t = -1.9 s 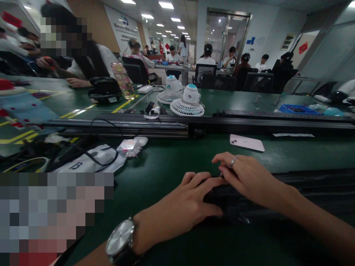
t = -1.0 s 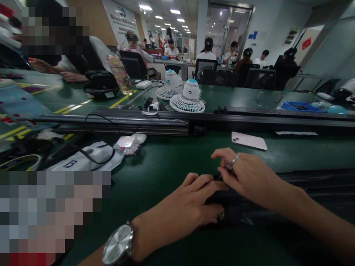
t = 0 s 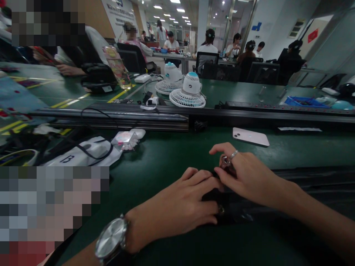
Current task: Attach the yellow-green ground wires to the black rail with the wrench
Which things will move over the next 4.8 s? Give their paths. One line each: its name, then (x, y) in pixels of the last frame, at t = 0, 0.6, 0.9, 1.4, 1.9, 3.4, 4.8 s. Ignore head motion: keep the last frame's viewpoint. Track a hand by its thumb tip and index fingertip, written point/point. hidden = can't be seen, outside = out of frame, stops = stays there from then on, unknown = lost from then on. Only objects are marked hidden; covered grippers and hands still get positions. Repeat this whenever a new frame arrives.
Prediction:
small metal socket wrench: (226, 163) (231, 164) (234, 164) (231, 165) (230, 163) (235, 171) (235, 176)
left hand: (216, 218)/(213, 213) (223, 216)/(215, 191) (213, 206)/(211, 194) (220, 215)/(222, 187) (225, 222)/(217, 189) (221, 221)/(224, 164) (225, 227)/(226, 165)
right hand: (218, 169)/(210, 154) (220, 173)/(217, 172) (222, 171)/(221, 175) (220, 171)/(219, 176) (220, 173)/(217, 176) (217, 176)/(221, 188) (217, 180)/(228, 193)

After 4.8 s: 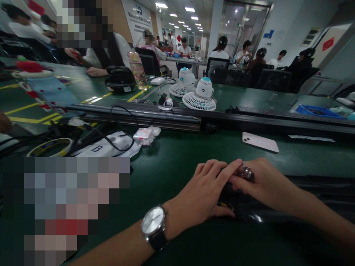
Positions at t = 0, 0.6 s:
right hand: (229, 176)/(239, 189) (231, 177)/(232, 185)

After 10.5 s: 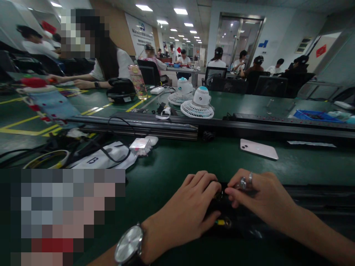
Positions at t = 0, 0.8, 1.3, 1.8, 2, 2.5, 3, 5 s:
small metal socket wrench: (243, 184) (247, 185) (241, 186) (241, 186) (241, 187) (245, 186) (244, 185) (248, 192)
left hand: (216, 215)/(224, 194) (217, 214)/(223, 195) (217, 215)/(223, 194) (217, 215)/(222, 194) (217, 216)/(223, 194) (229, 224)/(223, 212) (235, 241)/(237, 221) outside/(223, 246)
right hand: (229, 188)/(229, 194) (232, 189)/(232, 194) (228, 191)/(228, 195) (229, 191)/(227, 195) (229, 192)/(226, 194) (232, 191)/(230, 195) (232, 189)/(229, 192) (233, 195)/(229, 202)

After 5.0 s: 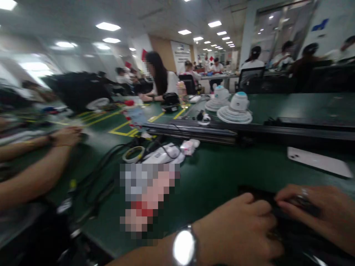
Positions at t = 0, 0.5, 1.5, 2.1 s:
small metal socket wrench: (303, 202) (296, 196) stops
left hand: outside/(271, 248) outside/(274, 235) outside/(278, 233) (275, 244)/(278, 229)
right hand: (283, 201)/(278, 207) (279, 196)/(278, 200) stops

